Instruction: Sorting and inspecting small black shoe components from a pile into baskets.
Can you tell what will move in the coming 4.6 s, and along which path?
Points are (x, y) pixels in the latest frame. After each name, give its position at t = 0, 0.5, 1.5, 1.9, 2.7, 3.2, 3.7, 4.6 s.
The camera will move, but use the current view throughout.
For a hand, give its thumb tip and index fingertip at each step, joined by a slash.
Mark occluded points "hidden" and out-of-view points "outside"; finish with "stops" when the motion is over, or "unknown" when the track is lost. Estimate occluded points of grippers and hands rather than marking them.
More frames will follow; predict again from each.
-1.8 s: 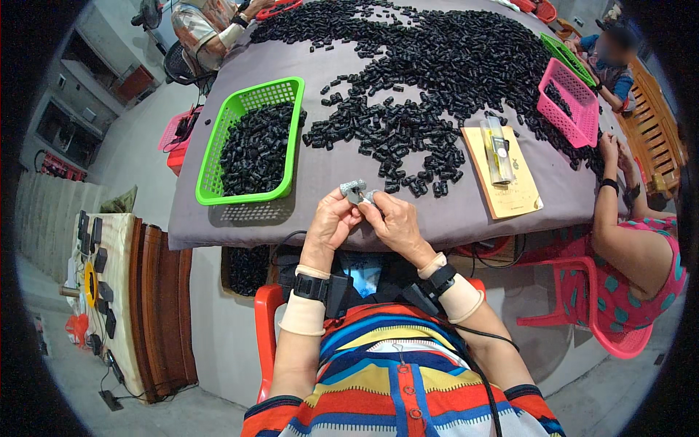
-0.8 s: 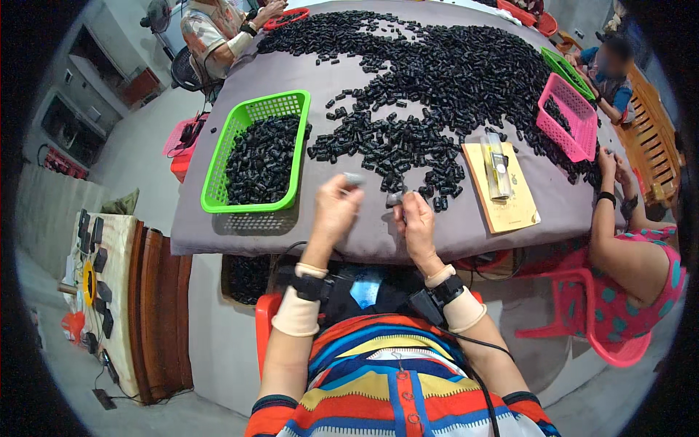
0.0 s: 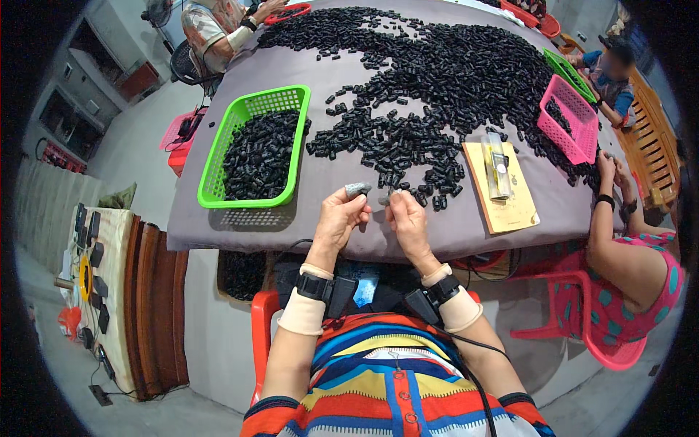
small metal trimming blade: (390, 192) (373, 188) (368, 200) (367, 204) (363, 204) (359, 207) stops
right hand: (394, 195)/(389, 209) (381, 195)/(381, 208) (375, 207)/(380, 212) (375, 210)/(380, 217) (373, 211)/(378, 216) (369, 213)/(374, 217) stops

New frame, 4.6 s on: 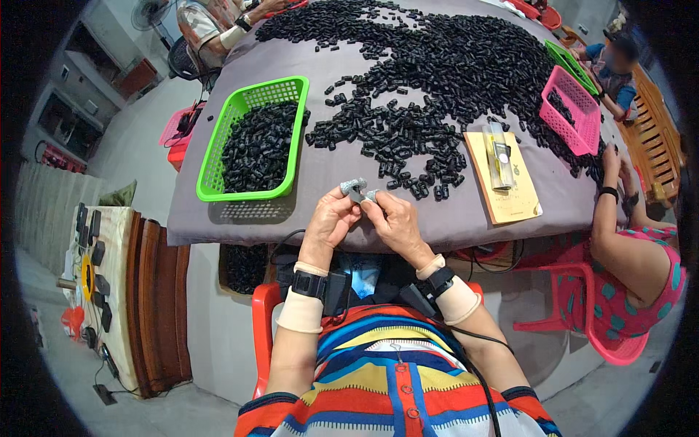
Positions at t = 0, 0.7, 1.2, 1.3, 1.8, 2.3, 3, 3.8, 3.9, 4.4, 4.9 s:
small metal trimming blade: (357, 197) (359, 195) (358, 197) (358, 197) (356, 197) (356, 198) (377, 186) (407, 176) (408, 174) (398, 177) (385, 180)
left hand: (354, 195)/(359, 184) (354, 194)/(360, 184) (353, 193)/(360, 185) (352, 193)/(360, 185) (353, 196)/(360, 186) (353, 196)/(359, 187) (356, 193)/(360, 186) (388, 184)/(389, 173) (394, 188)/(394, 176) (376, 191)/(378, 188) (368, 193)/(371, 184)
right hand: (368, 202)/(375, 206) (366, 202)/(376, 207) (367, 204)/(376, 208) (367, 204)/(376, 208) (364, 203)/(375, 207) (366, 205)/(375, 208) (383, 195)/(387, 204) (412, 180)/(401, 198) (413, 181)/(401, 197) (402, 181)/(395, 199) (390, 184)/(389, 201)

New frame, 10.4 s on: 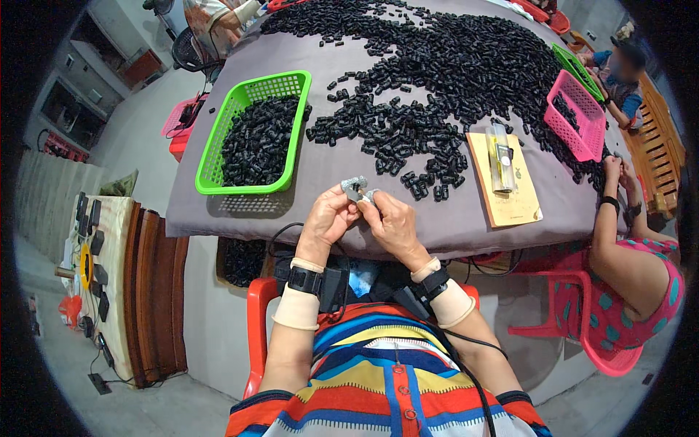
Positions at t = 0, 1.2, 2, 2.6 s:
small metal trimming blade: (355, 196) (389, 179) (383, 178) (376, 179)
left hand: (352, 190)/(360, 182) (366, 168)/(374, 159) (371, 190)/(370, 179) (362, 191)/(365, 181)
right hand: (364, 202)/(376, 208) (393, 187)/(392, 204) (388, 186)/(390, 202) (383, 189)/(387, 199)

